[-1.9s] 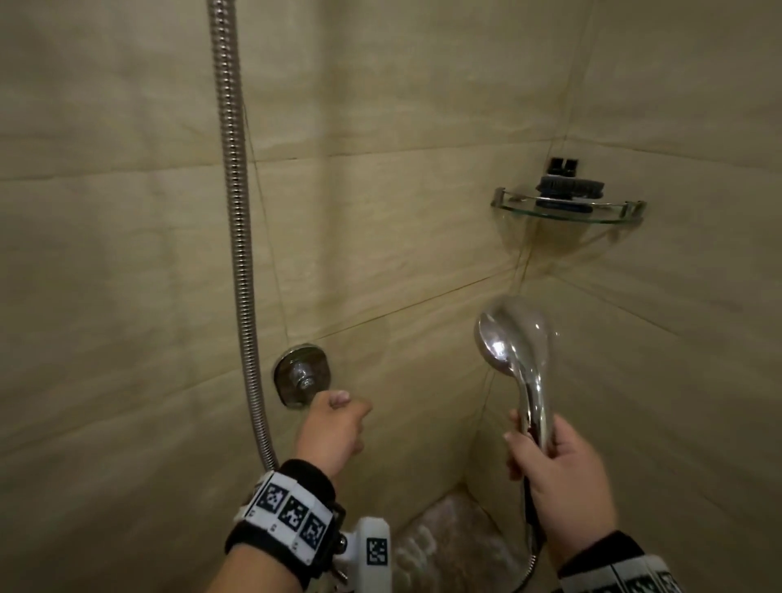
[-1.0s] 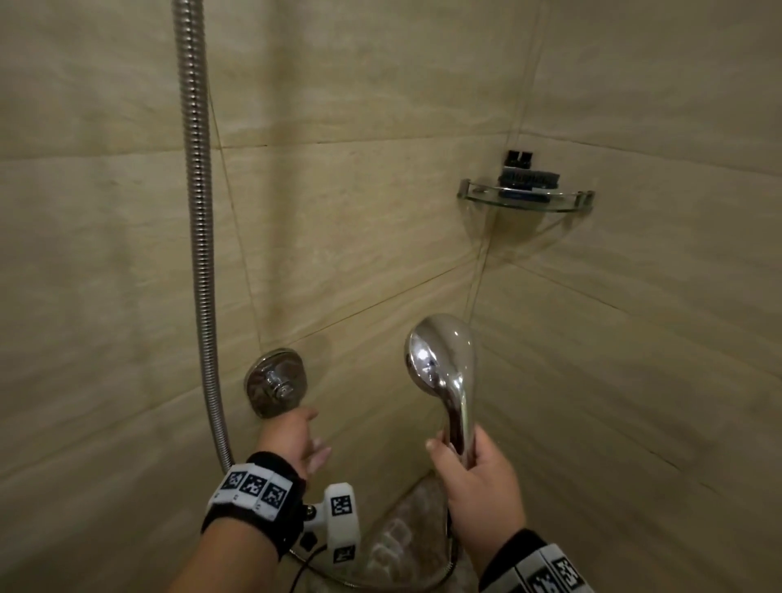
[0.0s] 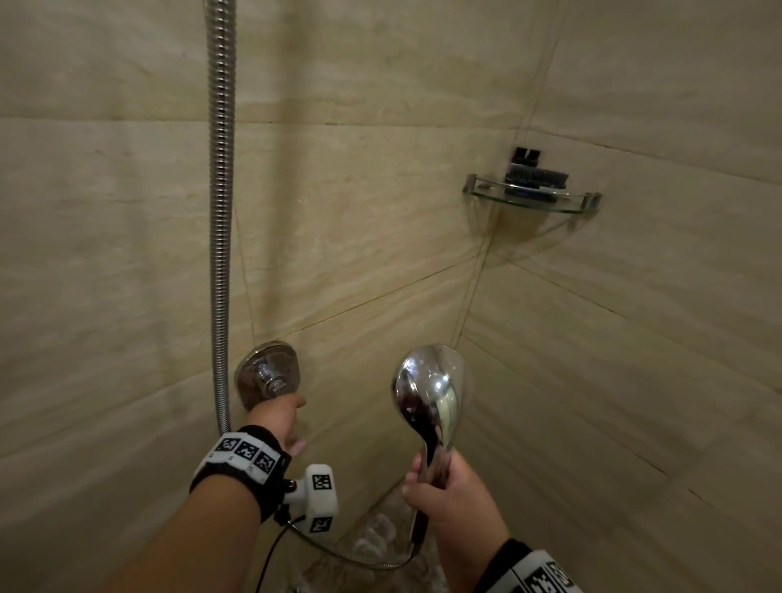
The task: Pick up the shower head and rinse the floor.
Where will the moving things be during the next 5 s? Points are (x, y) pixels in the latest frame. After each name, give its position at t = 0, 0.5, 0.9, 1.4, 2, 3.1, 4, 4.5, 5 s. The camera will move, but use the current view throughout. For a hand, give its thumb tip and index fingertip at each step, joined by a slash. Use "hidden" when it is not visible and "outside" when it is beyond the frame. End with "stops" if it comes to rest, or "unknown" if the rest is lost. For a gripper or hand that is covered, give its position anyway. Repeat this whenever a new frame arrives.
chrome handheld shower head: (433, 421) (441, 423) (448, 391) (466, 400) (552, 442) (662, 463) (680, 480) (697, 566) outside
left hand: (305, 401)/(289, 404) (303, 415)/(287, 404) (303, 414)/(287, 409) (376, 401)/(365, 416) (482, 353)/(520, 382) (551, 406)/(568, 412) (521, 462)/(521, 464) (510, 516)/(512, 492) (545, 523)/(556, 533)
right hand: (403, 494)/(409, 474) (409, 499)/(418, 478) (419, 463)/(431, 443) (445, 478)/(452, 461) (533, 506)/(543, 504) (646, 520)/(644, 511) (640, 539)/(657, 522) outside outside

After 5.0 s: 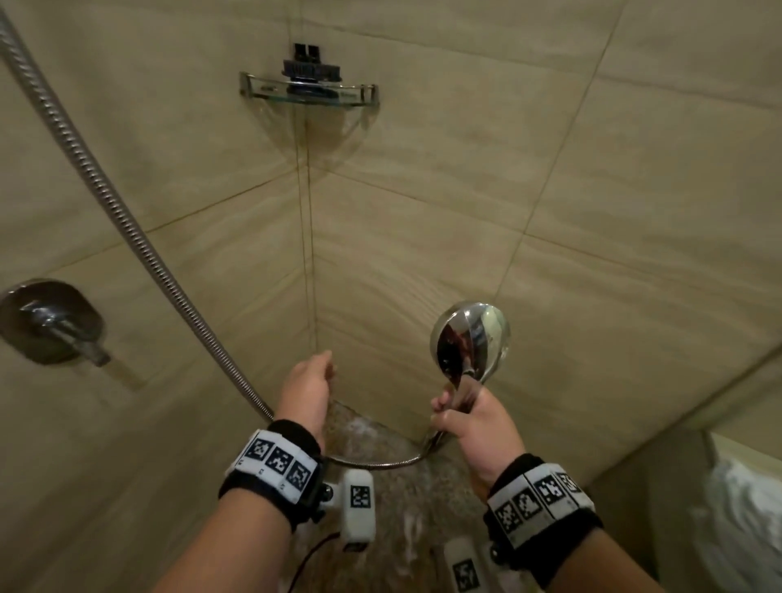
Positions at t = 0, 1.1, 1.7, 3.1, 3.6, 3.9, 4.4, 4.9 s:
chrome handheld shower head: (467, 364) (521, 422) (573, 562) outside outside outside outside outside
left hand: (331, 360)/(340, 364) (388, 383)/(391, 376) (509, 580)/(519, 573) outside outside outside outside outside
right hand: (434, 426)/(454, 410) (478, 489)/(503, 473) outside outside outside outside outside outside

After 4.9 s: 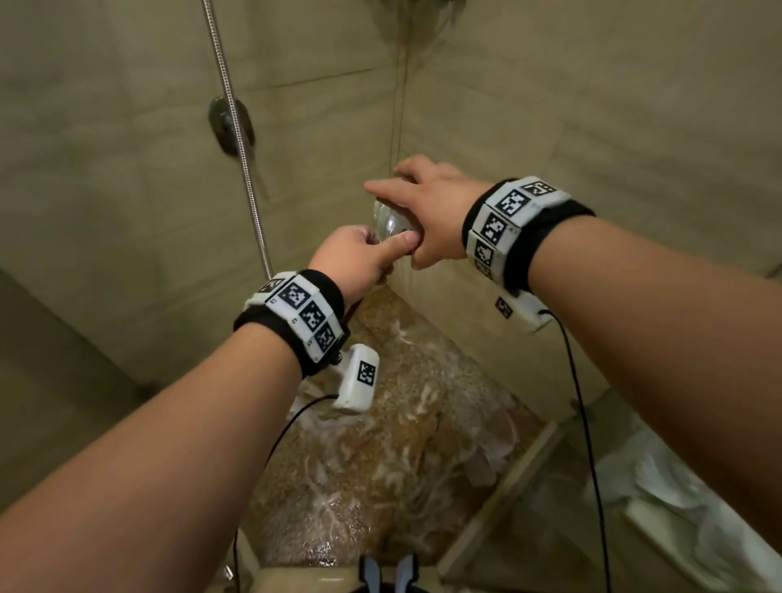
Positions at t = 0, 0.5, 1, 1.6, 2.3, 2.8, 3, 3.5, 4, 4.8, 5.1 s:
chrome handheld shower head: (389, 235) (361, 247) (337, 256) (378, 256) (404, 267) (415, 268) (421, 270) (444, 279) (465, 287) (492, 302) (499, 310)
left hand: (418, 228)/(390, 258) (359, 284)/(343, 270) (336, 294)/(316, 288) (364, 284)/(346, 293) (389, 293)/(371, 303) (400, 294)/(380, 306) (406, 296)/(386, 309) (429, 304)/(406, 318) (448, 311)/(425, 326) (474, 322)/(453, 343) (480, 329)/(460, 349)
right hand: (417, 261)/(372, 184) (382, 264)/(348, 193) (367, 270)/(338, 202) (404, 276)/(377, 204) (429, 287)/(406, 215) (441, 291)/(417, 220) (446, 292)/(424, 223) (471, 303)/(449, 233) (493, 311)/(471, 240) (522, 334)/(502, 262) (529, 344)/(510, 270)

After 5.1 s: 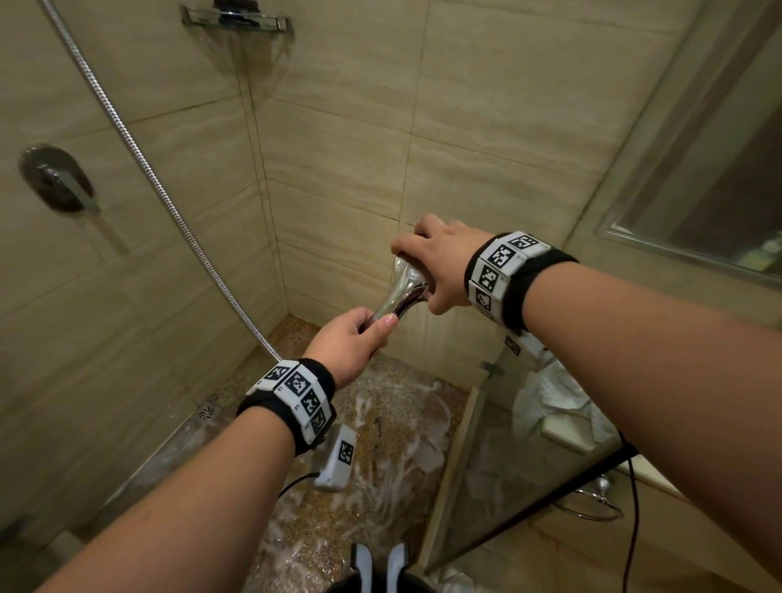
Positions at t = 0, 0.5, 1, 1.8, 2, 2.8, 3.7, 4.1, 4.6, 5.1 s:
chrome handheld shower head: (404, 292) (415, 295) (423, 305) (415, 321) (408, 323) (416, 315) (401, 341) (402, 337) (412, 329) (376, 331)
left hand: (394, 313)/(382, 337) (401, 314)/(392, 338) (408, 325)/(398, 349) (398, 340)/(388, 364) (392, 341)/(382, 366) (400, 334)/(390, 360) (386, 350)/(374, 376) (389, 346)/(375, 375) (398, 343)/(384, 368) (363, 346)/(346, 373)
right hand: (435, 313)/(403, 257) (444, 316)/(414, 260) (453, 327)/(423, 270) (440, 344)/(417, 292) (434, 346)/(412, 296) (443, 339)/(417, 285) (426, 362)/(411, 317) (426, 359)/(410, 313) (437, 351)/(419, 305) (400, 347)/(375, 300)

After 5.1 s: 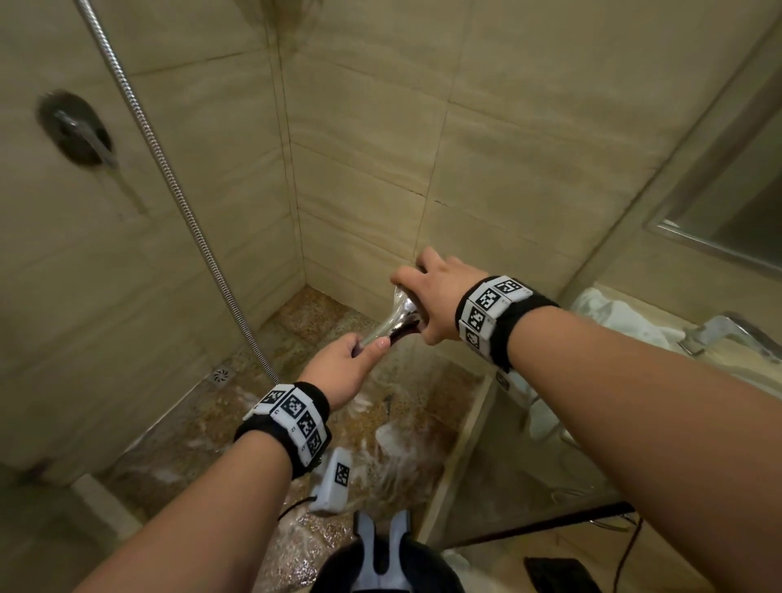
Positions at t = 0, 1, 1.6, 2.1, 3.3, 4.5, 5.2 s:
chrome handheld shower head: (400, 319) (270, 340) (364, 332) (411, 335) (442, 374) (445, 418) (416, 440)
left hand: (385, 335)/(363, 361) (262, 360)/(244, 391) (351, 347)/(335, 373) (393, 350)/(373, 375) (422, 388)/(393, 407) (424, 434)/(388, 450) (391, 448)/(359, 464)
right hand: (425, 340)/(401, 286) (306, 348)/(264, 297) (392, 355)/(373, 300) (436, 365)/(421, 305) (468, 409)/(458, 348) (476, 465)/(465, 390) (437, 493)/(440, 419)

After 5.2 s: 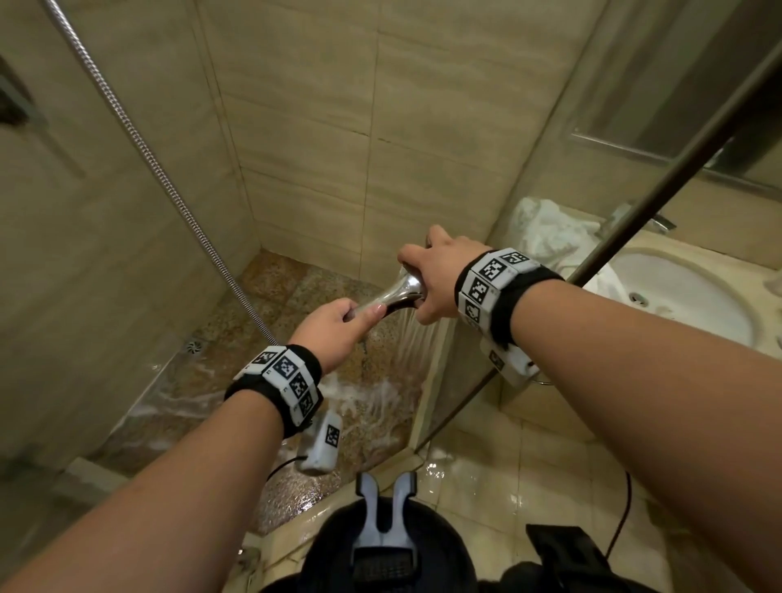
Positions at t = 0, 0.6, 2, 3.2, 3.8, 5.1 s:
chrome handheld shower head: (400, 293) (405, 303) (390, 332) (415, 320) (417, 301) (421, 253)
left hand: (381, 301)/(357, 328) (386, 308)/(360, 333) (375, 327)/(345, 342) (401, 316)/(369, 336) (403, 302)/(372, 323) (406, 261)/(382, 283)
right hand: (421, 323)/(415, 274) (426, 333)/(420, 289) (402, 360)/(402, 319) (434, 347)/(428, 301) (442, 327)/(433, 277) (449, 280)/(428, 218)

